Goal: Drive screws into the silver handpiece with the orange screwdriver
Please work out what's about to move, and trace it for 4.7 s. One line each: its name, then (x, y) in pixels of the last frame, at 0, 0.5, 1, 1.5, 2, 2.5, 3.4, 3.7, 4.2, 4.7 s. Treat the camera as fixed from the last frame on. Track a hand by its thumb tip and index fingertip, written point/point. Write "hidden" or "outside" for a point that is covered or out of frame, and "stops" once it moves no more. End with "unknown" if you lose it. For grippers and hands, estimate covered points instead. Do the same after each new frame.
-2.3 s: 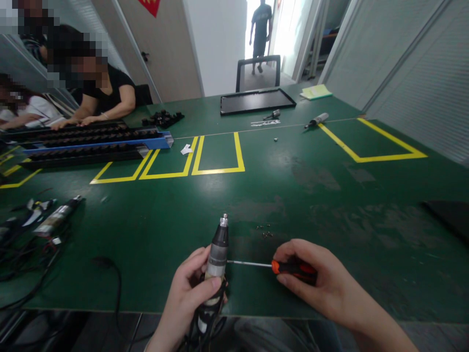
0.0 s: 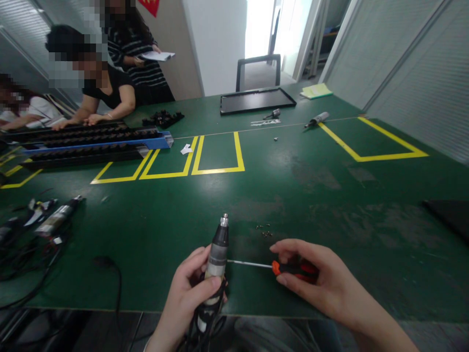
right hand: (282, 273)/(271, 254) (280, 264)/(277, 271) (278, 258)/(281, 279) (280, 271)/(278, 270) (277, 268)/(280, 277) (277, 258)/(282, 274) (275, 266)/(274, 270) (279, 271)/(278, 270) (281, 263)/(268, 254) (281, 269)/(271, 261)

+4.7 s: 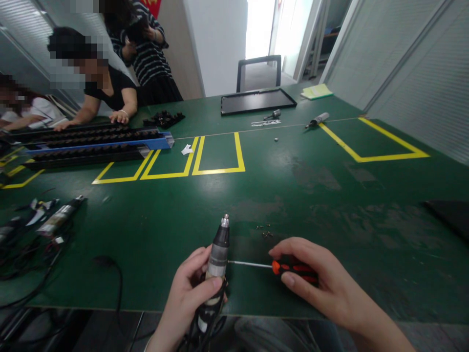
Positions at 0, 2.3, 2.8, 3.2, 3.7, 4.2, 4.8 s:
right hand: (281, 269)/(271, 261) (280, 270)/(275, 265) (279, 264)/(271, 267) (281, 270)/(275, 271) (280, 269)/(274, 266) (281, 264)/(272, 261) (281, 272)/(274, 269)

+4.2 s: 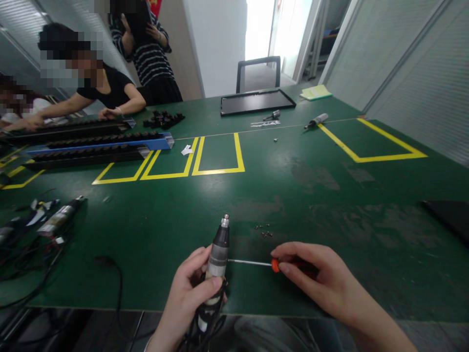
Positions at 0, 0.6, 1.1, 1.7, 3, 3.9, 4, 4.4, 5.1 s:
silver and black electric handpiece: (216, 271) (215, 271) (209, 270) (207, 265) stops
orange and black screwdriver: (276, 265) (276, 267) (271, 259) (267, 249) stops
left hand: (225, 275)/(223, 250) (223, 273)/(223, 252) (219, 271)/(221, 250) (218, 266)/(216, 244) (220, 267)/(220, 245) stops
right hand: (280, 262)/(271, 260) (280, 271)/(274, 268) (275, 264)/(264, 256) (265, 252)/(270, 255) (261, 242)/(278, 264) (261, 245)/(277, 262) (261, 249)/(274, 259) (262, 241)/(273, 255) (264, 247)/(263, 247)

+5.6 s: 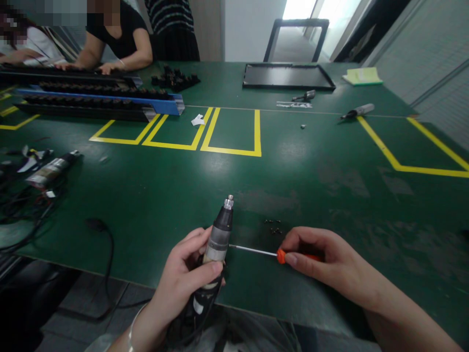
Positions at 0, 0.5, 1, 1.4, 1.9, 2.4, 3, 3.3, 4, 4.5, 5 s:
right hand: (279, 255)/(284, 262) (276, 251)/(282, 275) (278, 260)/(284, 270) (279, 250)/(282, 270) (279, 258)/(280, 258) (277, 247)/(281, 263) (278, 261)/(280, 254) (279, 244)/(269, 248) (281, 259)/(275, 247) (283, 254)/(275, 246) (285, 244)/(271, 242)

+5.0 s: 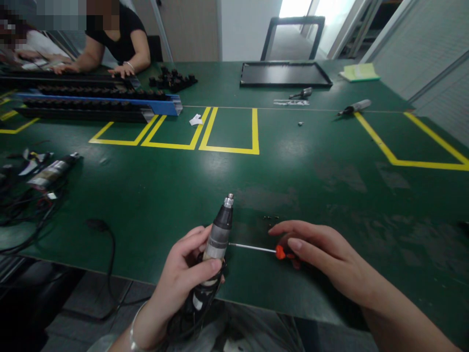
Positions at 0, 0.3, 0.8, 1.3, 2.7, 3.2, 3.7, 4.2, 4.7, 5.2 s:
right hand: (281, 239)/(268, 237) (279, 248)/(270, 241) (281, 244)/(267, 237) (278, 253)/(268, 238) (279, 247)/(266, 239) (278, 257)/(265, 235) (279, 248)/(266, 232) (277, 257)/(266, 233) (277, 244)/(268, 234) (277, 251)/(269, 235)

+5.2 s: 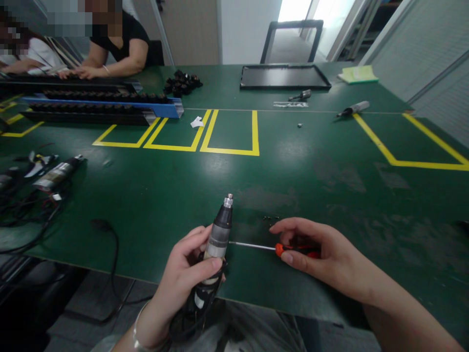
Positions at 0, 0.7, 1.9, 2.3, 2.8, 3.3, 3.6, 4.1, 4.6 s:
silver and black electric handpiece: (215, 252) (210, 248) (218, 254) (219, 251) (216, 252) (219, 257) (224, 263) (214, 262) (210, 260)
orange and black screwdriver: (280, 249) (280, 247) (292, 253) (293, 253) (291, 252) (306, 243) (264, 265) (289, 219) (294, 214)
left hand: (225, 258)/(226, 233) (220, 250)/(221, 231) (244, 254)/(229, 232) (245, 247)/(229, 233) (241, 246)/(225, 225) (244, 256)/(230, 233) (250, 266)/(237, 240) (232, 256)/(230, 238) (216, 276)/(224, 237)
right hand: (277, 250)/(269, 235) (276, 245)/(271, 241) (288, 253)/(281, 247) (288, 252)/(280, 247) (287, 252)/(280, 249) (277, 257)/(272, 245) (247, 270)/(244, 274) (286, 227)/(283, 233) (286, 222)/(285, 223)

